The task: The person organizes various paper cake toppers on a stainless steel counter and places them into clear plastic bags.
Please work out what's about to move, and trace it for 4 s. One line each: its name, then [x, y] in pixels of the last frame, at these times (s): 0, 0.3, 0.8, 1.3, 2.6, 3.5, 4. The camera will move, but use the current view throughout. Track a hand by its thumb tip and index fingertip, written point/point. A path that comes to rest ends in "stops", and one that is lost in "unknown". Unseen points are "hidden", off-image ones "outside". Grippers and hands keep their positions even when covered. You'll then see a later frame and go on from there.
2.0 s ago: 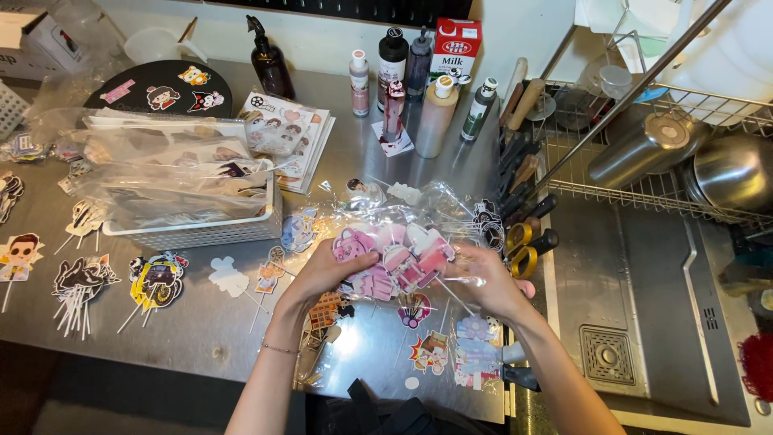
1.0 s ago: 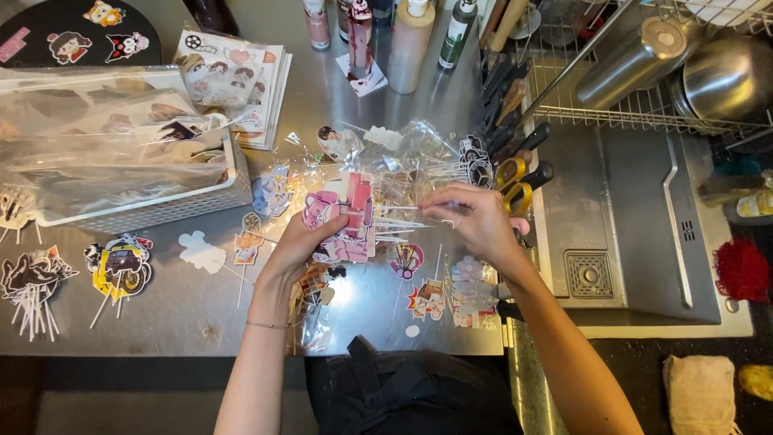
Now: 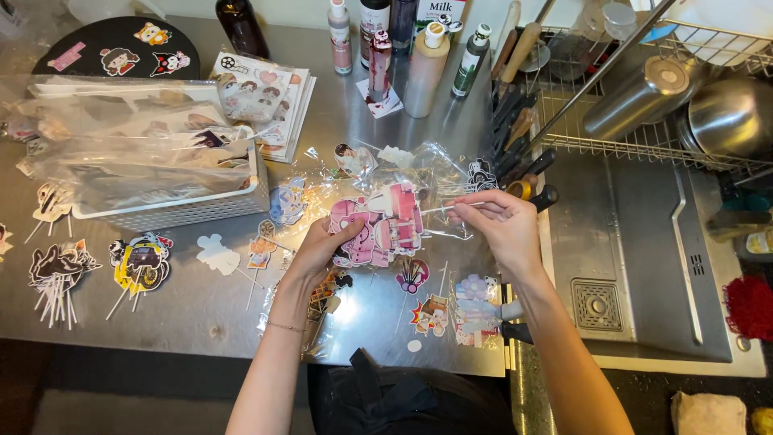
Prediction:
bunch of pink cake toppers: [379, 226] [372, 224] [342, 227] [310, 227] [362, 238] [383, 229] [398, 235]
clear plastic bag: [405, 224] [400, 223] [371, 224] [334, 217] [395, 235] [414, 227] [424, 232]
round magenta topper: [413, 275] [413, 275] [413, 275] [410, 274] [462, 229] [419, 207] [409, 220]
left hand: [368, 218]/[366, 221] [372, 214]/[373, 210] [345, 217]/[343, 219] [310, 216]/[314, 215] [372, 227]/[364, 227] [394, 220]/[386, 217] [410, 225]/[402, 222]
right hand: [455, 209]/[458, 197] [440, 221]/[445, 211] [438, 208]/[451, 169] [398, 292]/[429, 265] [460, 245]/[442, 220] [431, 228]/[423, 202] [429, 239]/[424, 212]

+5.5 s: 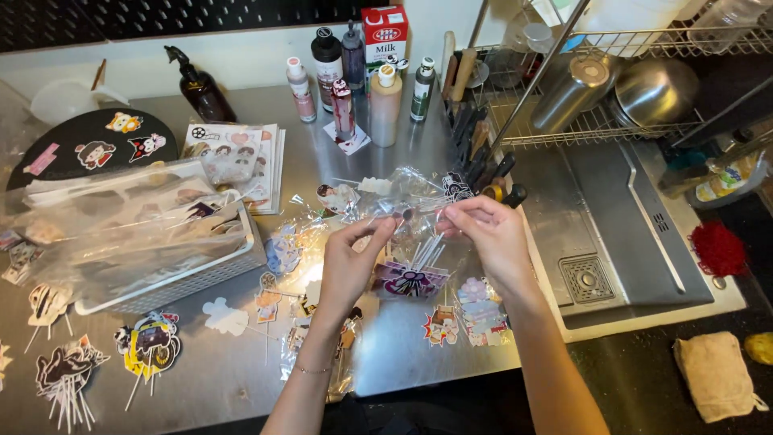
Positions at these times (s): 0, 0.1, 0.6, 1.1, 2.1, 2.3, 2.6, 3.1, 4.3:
bunch of pink cake toppers: [408, 278] [418, 255] [423, 306] [424, 316] [430, 324] [407, 280] [401, 253] [391, 261] [448, 313]
clear plastic bag: [413, 254] [418, 243] [427, 321] [426, 319] [432, 295] [412, 260] [408, 236] [398, 238] [458, 329]
round magenta topper: [409, 282] hidden hidden hidden [456, 330] [437, 312] [412, 290] [380, 262] hidden
left hand: [396, 222]/[400, 222] [396, 228]/[406, 231] [393, 346]/[401, 348] [404, 318]/[405, 319] [437, 261]/[438, 264] [418, 230]/[418, 238] [396, 207]/[377, 211] [384, 177]/[369, 158] [525, 401]/[517, 414]
right hand: [447, 212]/[447, 207] [444, 224]/[447, 212] [440, 325]/[451, 319] [440, 327]/[441, 323] [473, 291]/[470, 288] [459, 248]/[456, 256] [441, 224]/[443, 237] [427, 200]/[415, 203] [552, 396]/[557, 402]

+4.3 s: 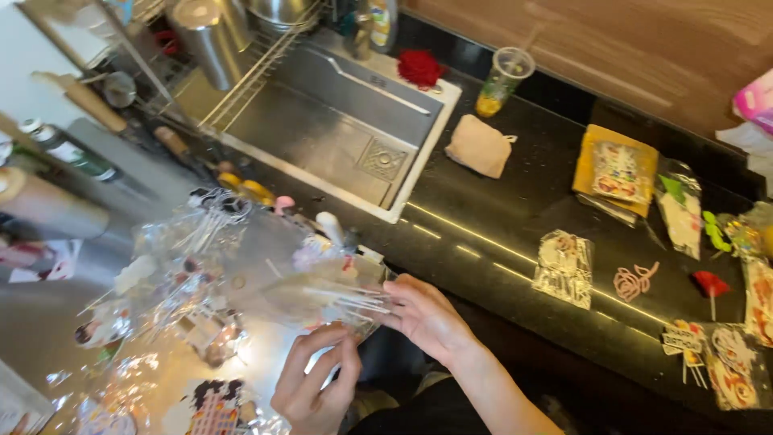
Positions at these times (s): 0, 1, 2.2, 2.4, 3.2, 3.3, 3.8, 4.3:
bunch of pink cake toppers: [308, 298] [454, 243] [525, 236] stops
clear plastic bag: [326, 300] [458, 241] [524, 236] stops
pink grid topper with black cartoon head: [215, 413] [215, 413] [215, 413] [215, 413] [246, 363] [248, 350] [277, 263] [277, 263]
black ring box topper: hidden hidden hidden hidden outside outside [180, 431] outside
left hand: [347, 334]/[354, 347] [542, 249]/[542, 236] [310, 376]/[300, 362] outside outside outside outside/[174, 423] outside
right hand: [386, 289]/[392, 290] [585, 248]/[584, 240] [373, 327]/[360, 328] [272, 385]/[275, 368] [242, 393]/[237, 389] [241, 383]/[238, 382] [226, 380]/[219, 364] [250, 370]/[252, 363]

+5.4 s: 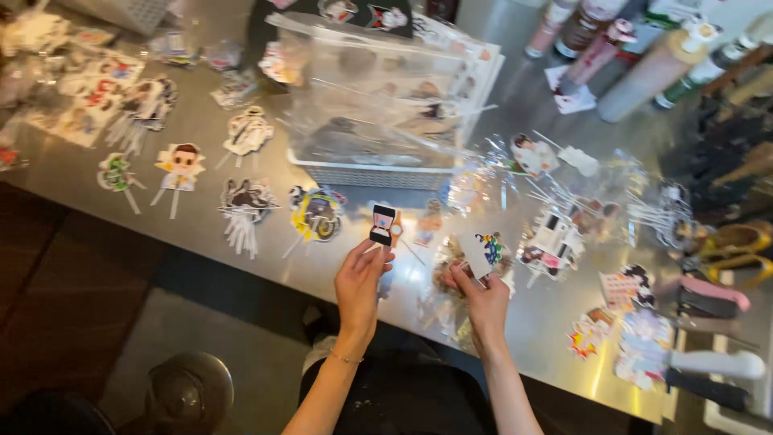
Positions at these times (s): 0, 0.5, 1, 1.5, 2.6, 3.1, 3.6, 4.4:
black ring box topper: [383, 225] [178, 162] [150, 155] [150, 155] hidden hidden hidden hidden
black and yellow BOSS topper: hidden [280, 215] [216, 173] [193, 161] [179, 161] stops
blue dinosaur topper with white back: [488, 250] [305, 187] [240, 162] [254, 148] [148, 180] [313, 169] [562, 307] [585, 308]
left hand: [383, 254]/[373, 240] [178, 184]/[175, 179] [200, 177]/[216, 172] [190, 178]/[189, 172] [153, 201]/[157, 199] outside unknown
right hand: [452, 266]/[456, 269] [281, 225]/[288, 219] [199, 196]/[209, 194] [203, 179]/[214, 176] [140, 213]/[145, 208] [267, 201]/[274, 199] [508, 321]/[510, 322] [570, 330]/[571, 330]

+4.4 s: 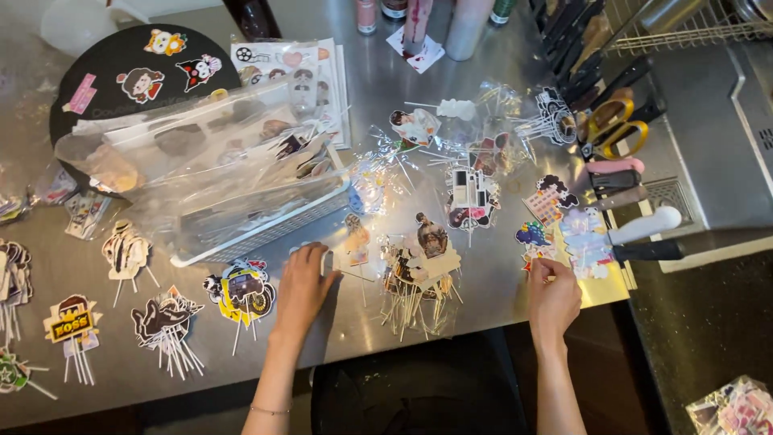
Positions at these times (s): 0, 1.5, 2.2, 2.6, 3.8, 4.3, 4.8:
figure topper with white back: hidden [385, 231] [339, 257] stops
tan cartoon figure topper: [355, 242] [353, 234] [341, 262] stops
clear bag of fashion and cosmetics toppers: [471, 196] [471, 196] [471, 196] [471, 196] [473, 194] [528, 199] [601, 173]
left hand: [333, 275]/[327, 251] [360, 242]/[337, 236] [337, 267]/[323, 278] [337, 262]/[326, 265] [428, 290]/[400, 259] [420, 280]/[393, 250] [442, 271]/[412, 248]
right hand: [530, 265]/[531, 264] [410, 271]/[412, 272] [344, 303]/[357, 296] [396, 277]/[397, 267] [471, 220]/[495, 215] [558, 196]/[572, 188] [651, 187]/[660, 191]

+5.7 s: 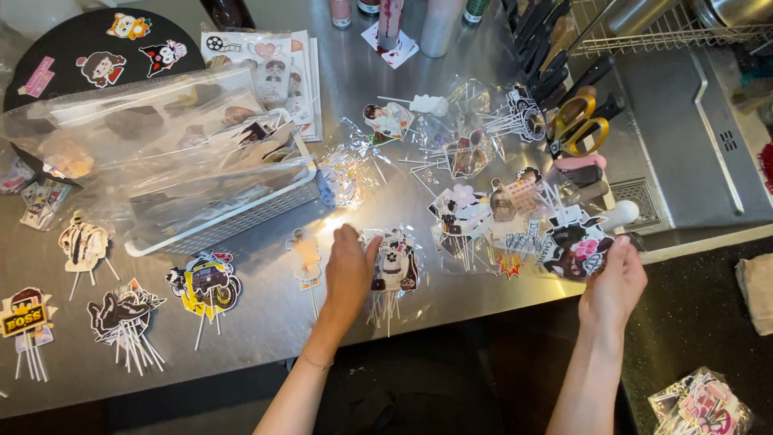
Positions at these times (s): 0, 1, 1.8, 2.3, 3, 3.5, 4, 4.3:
clear bag of fashion and cosmetics toppers: [565, 242] [491, 259] stops
bunch of black and white cosmetics toppers: hidden [335, 237] [376, 262] [466, 256] [428, 285] [456, 269] [462, 290] [451, 283]
left hand: [387, 240]/[365, 238] [325, 250]/[313, 242] [372, 280]/[356, 265] [380, 267]/[352, 247] [421, 313]/[404, 293] [402, 275]/[367, 247] [430, 292]/[430, 293] [430, 292]/[423, 296]
right hand: [621, 238]/[604, 235] [428, 193]/[435, 190] [375, 318]/[367, 310] [462, 265]/[466, 254] [439, 289]/[435, 286] [467, 277]/[468, 271] [464, 292]/[461, 290] [458, 284]/[454, 279]

